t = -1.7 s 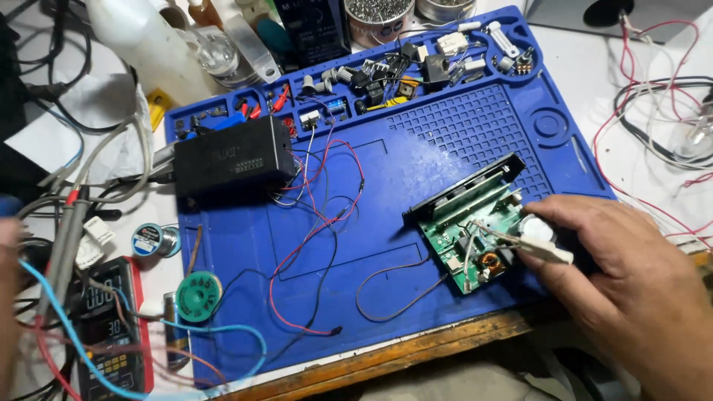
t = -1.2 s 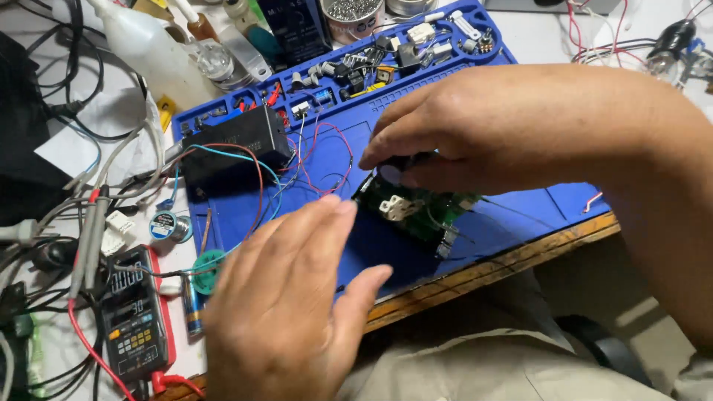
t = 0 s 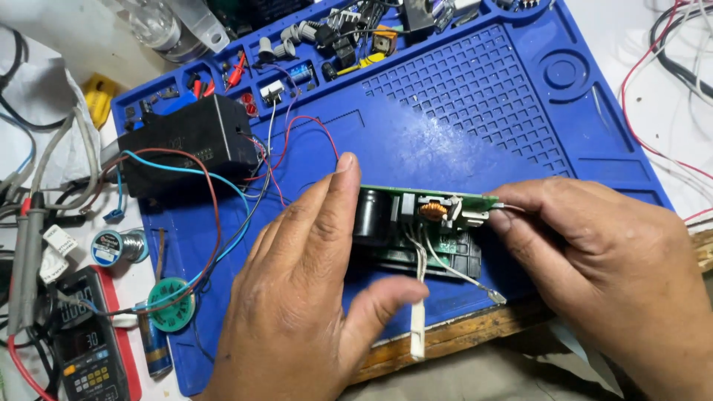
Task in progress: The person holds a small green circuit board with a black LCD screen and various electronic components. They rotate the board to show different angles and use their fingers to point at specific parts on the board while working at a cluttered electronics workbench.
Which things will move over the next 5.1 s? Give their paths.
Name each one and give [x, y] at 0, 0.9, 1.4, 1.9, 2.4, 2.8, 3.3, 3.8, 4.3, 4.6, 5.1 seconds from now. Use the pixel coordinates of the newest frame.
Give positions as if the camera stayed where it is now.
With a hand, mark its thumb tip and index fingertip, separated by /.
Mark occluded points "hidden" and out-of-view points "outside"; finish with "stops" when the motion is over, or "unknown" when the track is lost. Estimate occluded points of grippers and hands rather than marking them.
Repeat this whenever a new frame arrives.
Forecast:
green circuit board with black display panel: [418, 223] [411, 266] [407, 306] [405, 321] [406, 317] [407, 314] [408, 316] [408, 319] [410, 321] stops
left hand: [419, 288]/[348, 165] [376, 346]/[314, 254] [342, 381]/[330, 327] [352, 394]/[332, 336] [366, 388]/[329, 330] [355, 365]/[327, 320] [366, 383]/[330, 324] [364, 372]/[335, 333] [362, 370]/[336, 338] [366, 377]/[347, 345] [375, 377]/[356, 355]
right hand: [497, 219]/[486, 206] [502, 262]/[484, 246] [493, 312]/[486, 293] [494, 331]/[480, 309] [495, 326]/[482, 306] [493, 315]/[483, 301] [497, 321]/[483, 303] [494, 326]/[484, 308] [495, 329]/[484, 311] [493, 331]/[483, 312] [489, 327]/[484, 307]

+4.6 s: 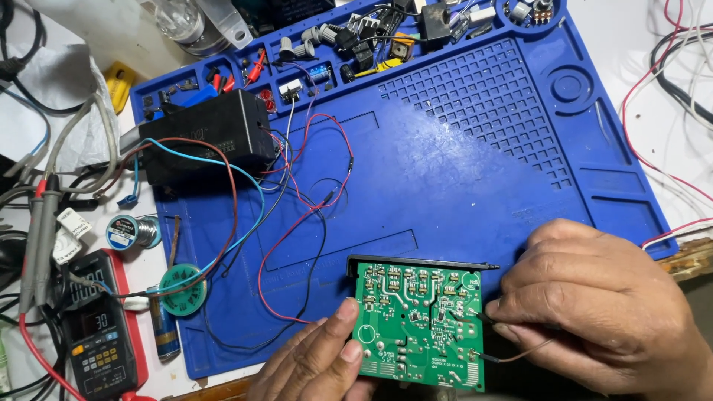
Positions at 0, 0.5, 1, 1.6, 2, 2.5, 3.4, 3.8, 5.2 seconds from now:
left hand: [370, 372]/[355, 340] [379, 372]/[364, 349] [379, 369]/[368, 352] [385, 364]/[369, 350] [387, 358]/[368, 349] [403, 365]/[365, 344] [403, 356]/[360, 339] [390, 378]/[357, 335] [410, 369]/[366, 343]
right hand: [501, 329]/[491, 311] [497, 325]/[492, 307] [496, 316]/[496, 307] [496, 314]/[497, 305] [494, 310]/[503, 301] [494, 305]/[499, 297] stops

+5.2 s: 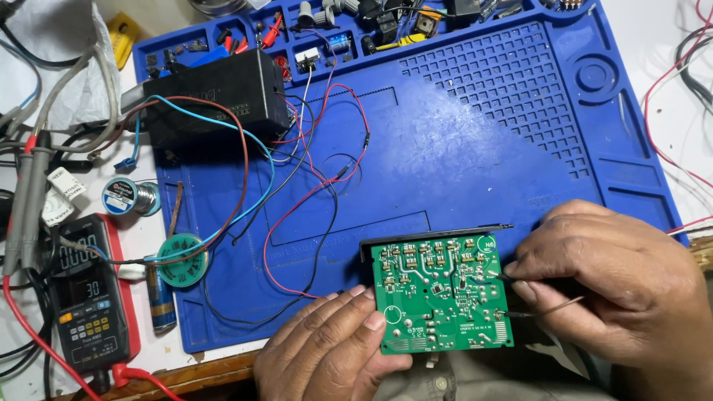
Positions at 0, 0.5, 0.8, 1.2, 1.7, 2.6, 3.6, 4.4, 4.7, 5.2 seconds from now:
green circuit board with black display panel: [438, 291] [454, 295] [471, 288] [458, 277] [455, 272] [456, 276] [455, 278] [461, 283] [459, 279] [450, 276]
left hand: [419, 348]/[378, 319] [432, 355]/[385, 325] [402, 309]/[385, 290] [375, 216]/[360, 264] [374, 207]/[347, 271] [376, 218]/[358, 271] [376, 210]/[353, 274] [383, 211]/[350, 270] [379, 211]/[359, 270] [372, 215]/[362, 272]
right hand: [517, 285]/[515, 278] [533, 282]/[531, 275] [556, 264]/[542, 261] [541, 251]/[535, 246] [531, 249]/[530, 254] [536, 247]/[532, 243] [532, 260]/[533, 263] [540, 272]/[537, 271] [533, 264]/[532, 263] [517, 251]/[518, 252]

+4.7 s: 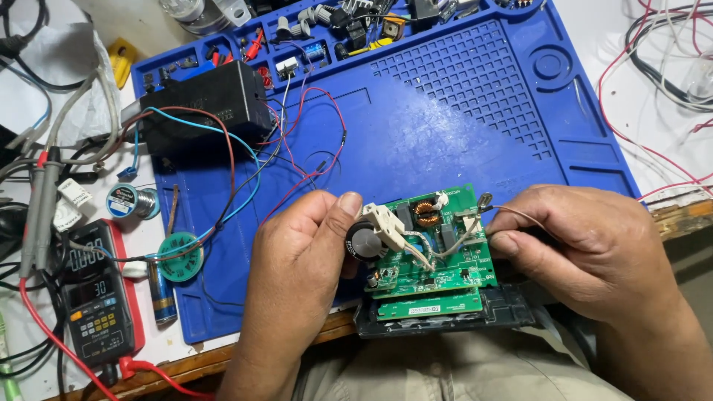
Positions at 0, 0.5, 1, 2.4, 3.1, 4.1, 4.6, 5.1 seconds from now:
green circuit board with black display panel: [429, 256] [421, 254] [420, 253] [426, 238] [421, 240] [418, 236] [418, 246] [449, 246]
left hand: [353, 198]/[337, 254] [345, 201]/[339, 254] [345, 201]/[333, 258] [346, 198]/[345, 243] [375, 229]/[362, 238] [367, 220]/[360, 216] [366, 236]/[358, 218] [416, 314]/[374, 245]
right hand: [497, 238]/[498, 239] [483, 228]/[486, 230] [484, 228]/[485, 225] [487, 216]/[486, 208] [485, 211]/[487, 213] [486, 220]/[485, 215] [490, 230]/[486, 222] [530, 226]/[520, 214]

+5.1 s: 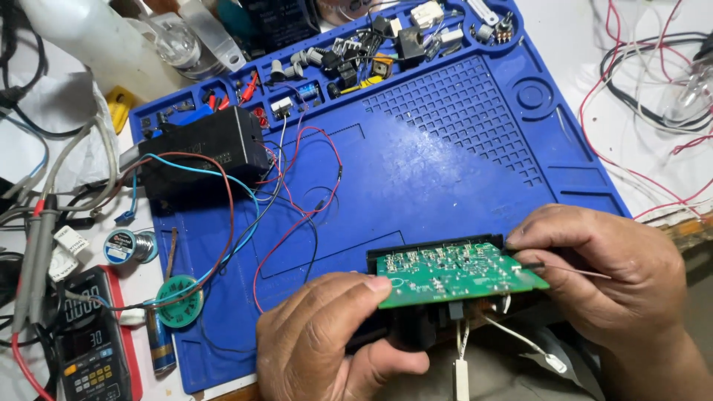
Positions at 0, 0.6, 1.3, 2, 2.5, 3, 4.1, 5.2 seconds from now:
green circuit board with black display panel: [451, 278] [434, 260] [430, 263] [424, 260] [427, 258] [427, 260] [442, 295] [428, 270]
left hand: [425, 355]/[377, 284] [375, 305]/[375, 296] [378, 297]/[377, 300] [374, 299]/[378, 307] [392, 310]/[381, 311] [396, 310]/[382, 310] [387, 342]/[375, 322] [360, 289]/[349, 234]
right hand: [530, 253]/[518, 241] [515, 264]/[514, 250] [504, 266]/[504, 255] [494, 256]/[495, 249] [502, 255]/[498, 244] [500, 253]/[496, 240] [514, 264]/[510, 257] [494, 240]/[500, 236]

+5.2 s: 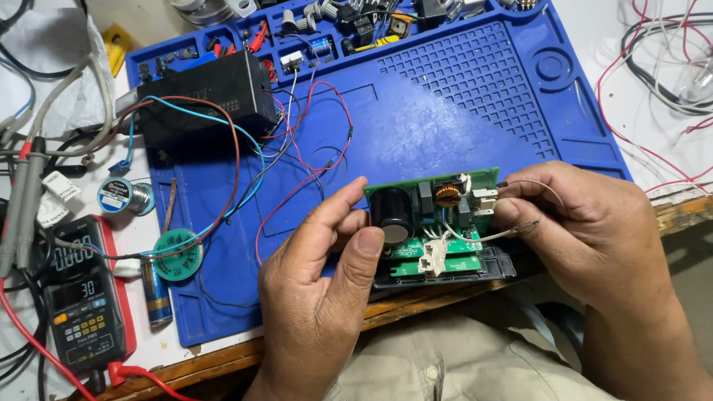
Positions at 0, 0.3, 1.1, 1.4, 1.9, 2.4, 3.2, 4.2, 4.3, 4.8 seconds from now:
green circuit board with black display panel: [437, 228] [457, 220] [435, 211] stops
left hand: [371, 237]/[360, 186] [405, 273]/[382, 220] [397, 264]/[393, 257] [397, 256]/[389, 239] [405, 257]/[393, 231] [441, 275]/[418, 222] [439, 272]/[421, 223] [459, 282]/[433, 211] [458, 282]/[430, 212] [454, 278]/[432, 212]
right hand: [503, 205]/[508, 202] [529, 199]/[530, 193] [503, 212]/[502, 206] stops

